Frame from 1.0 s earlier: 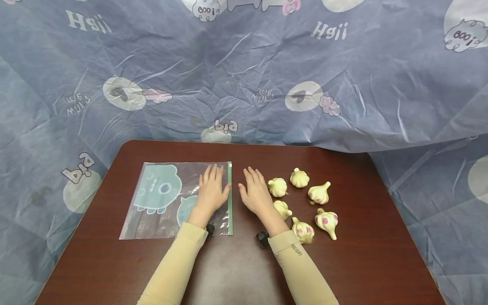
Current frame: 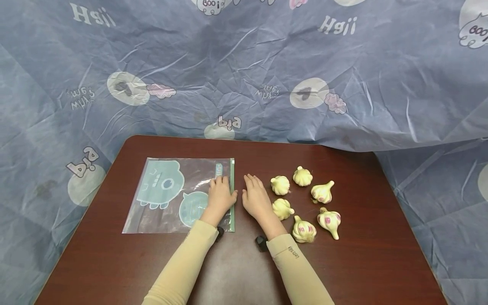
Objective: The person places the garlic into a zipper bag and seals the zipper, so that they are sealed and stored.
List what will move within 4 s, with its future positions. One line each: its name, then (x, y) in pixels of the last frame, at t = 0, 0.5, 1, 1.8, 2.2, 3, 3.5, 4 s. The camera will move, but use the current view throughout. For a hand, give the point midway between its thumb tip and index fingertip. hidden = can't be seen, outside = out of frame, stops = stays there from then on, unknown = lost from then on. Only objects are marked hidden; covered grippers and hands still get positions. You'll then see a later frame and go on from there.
left hand: (237, 186) (237, 187) (231, 185) (226, 189) (217, 185) (197, 173) (195, 173) (210, 176)
right hand: (250, 183) (247, 187) (240, 187) (237, 196) stops

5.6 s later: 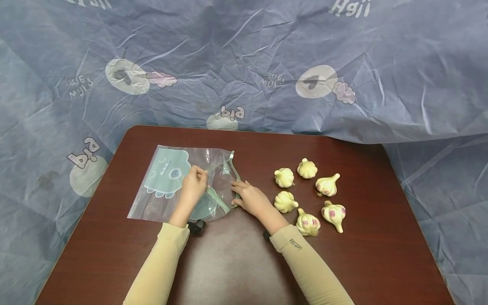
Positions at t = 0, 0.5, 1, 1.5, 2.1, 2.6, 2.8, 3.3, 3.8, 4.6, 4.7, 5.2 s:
clear zipper bag with teal print: (185, 181) (185, 182) (186, 184) (186, 183) (186, 184) (186, 184) (185, 184) (185, 185) (185, 185) (189, 185) (191, 184) (195, 185)
garlic bulb with purple marks: (333, 213) (333, 213) (333, 213) (333, 213) (334, 211) (335, 212) (334, 212) (339, 213) (343, 203) (290, 177) (281, 176) (250, 178)
left hand: (211, 173) (214, 173) (212, 173) (212, 172) (212, 173) (212, 173) (212, 174) (212, 173) (214, 174) (219, 174) (221, 174) (225, 175)
right hand: (237, 195) (239, 185) (302, 180) (351, 203) (344, 208) (342, 210) (341, 211) (346, 212) (349, 200) (296, 175) (288, 174) (256, 176)

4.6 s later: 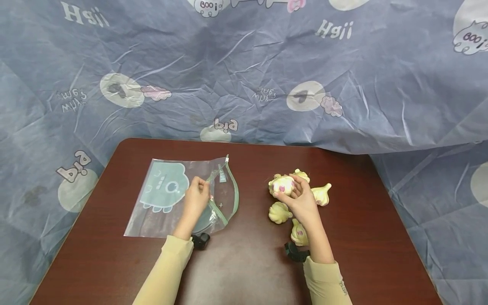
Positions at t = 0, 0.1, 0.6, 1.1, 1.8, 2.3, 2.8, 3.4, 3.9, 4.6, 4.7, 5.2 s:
garlic bulb with purple marks: (283, 186) (275, 185) (245, 187) (233, 189) (231, 192) (230, 192) (228, 196) stops
right hand: (289, 184) (281, 184) (250, 186) (238, 186) (234, 190) (234, 190) (247, 185) (304, 200) (319, 218) (307, 229) stops

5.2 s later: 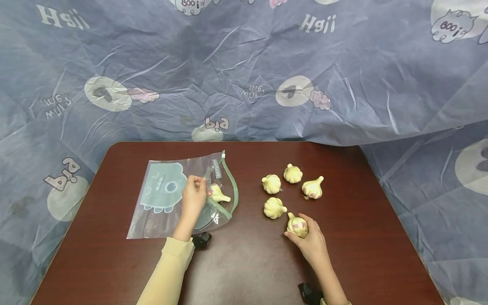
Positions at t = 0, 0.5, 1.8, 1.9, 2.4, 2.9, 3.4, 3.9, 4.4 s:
garlic bulb with purple marks: (217, 194) (217, 194) (217, 194) (217, 194) (202, 196) (191, 198) (184, 199) stops
garlic bulb with purple marks: (297, 226) (300, 224) (241, 183) (235, 186) (225, 193) (220, 196) (215, 196) stops
right hand: (299, 224) (303, 222) (243, 182) (237, 184) (228, 192) (221, 196) (216, 201) (226, 188) (259, 176)

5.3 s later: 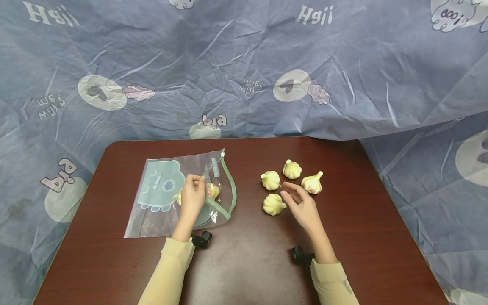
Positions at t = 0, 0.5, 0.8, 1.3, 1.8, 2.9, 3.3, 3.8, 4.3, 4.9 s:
garlic bulb with purple marks: (181, 197) (181, 197) (181, 197) (181, 197) (181, 197) (181, 197) (181, 197) (177, 196) (171, 196) (168, 195)
garlic bulb with purple marks: (213, 191) (213, 191) (213, 191) (213, 191) (213, 191) (213, 191) (213, 191) (198, 190) (182, 190) (182, 189)
pale garlic bulb: (273, 204) (273, 204) (274, 203) (273, 204) (271, 205) (235, 181) (223, 190) (219, 193) (214, 192) (213, 193)
right hand: (288, 188) (281, 199) (279, 201) (278, 202) (276, 204) (239, 180) (228, 188) (223, 192) (217, 194) (215, 192)

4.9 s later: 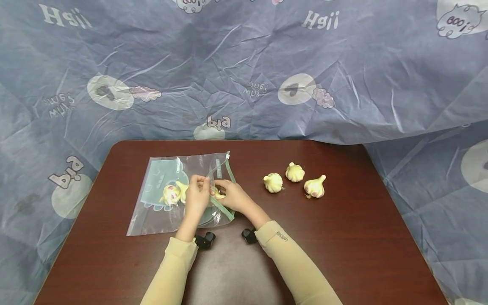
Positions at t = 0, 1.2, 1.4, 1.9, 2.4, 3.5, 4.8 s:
long-stemmed garlic bulb: (314, 187) (314, 187) (314, 187) (314, 187) (314, 187) (316, 184) (248, 178)
right hand: (219, 192) (291, 178) (301, 179) (329, 181) (324, 184) (318, 182) (251, 178)

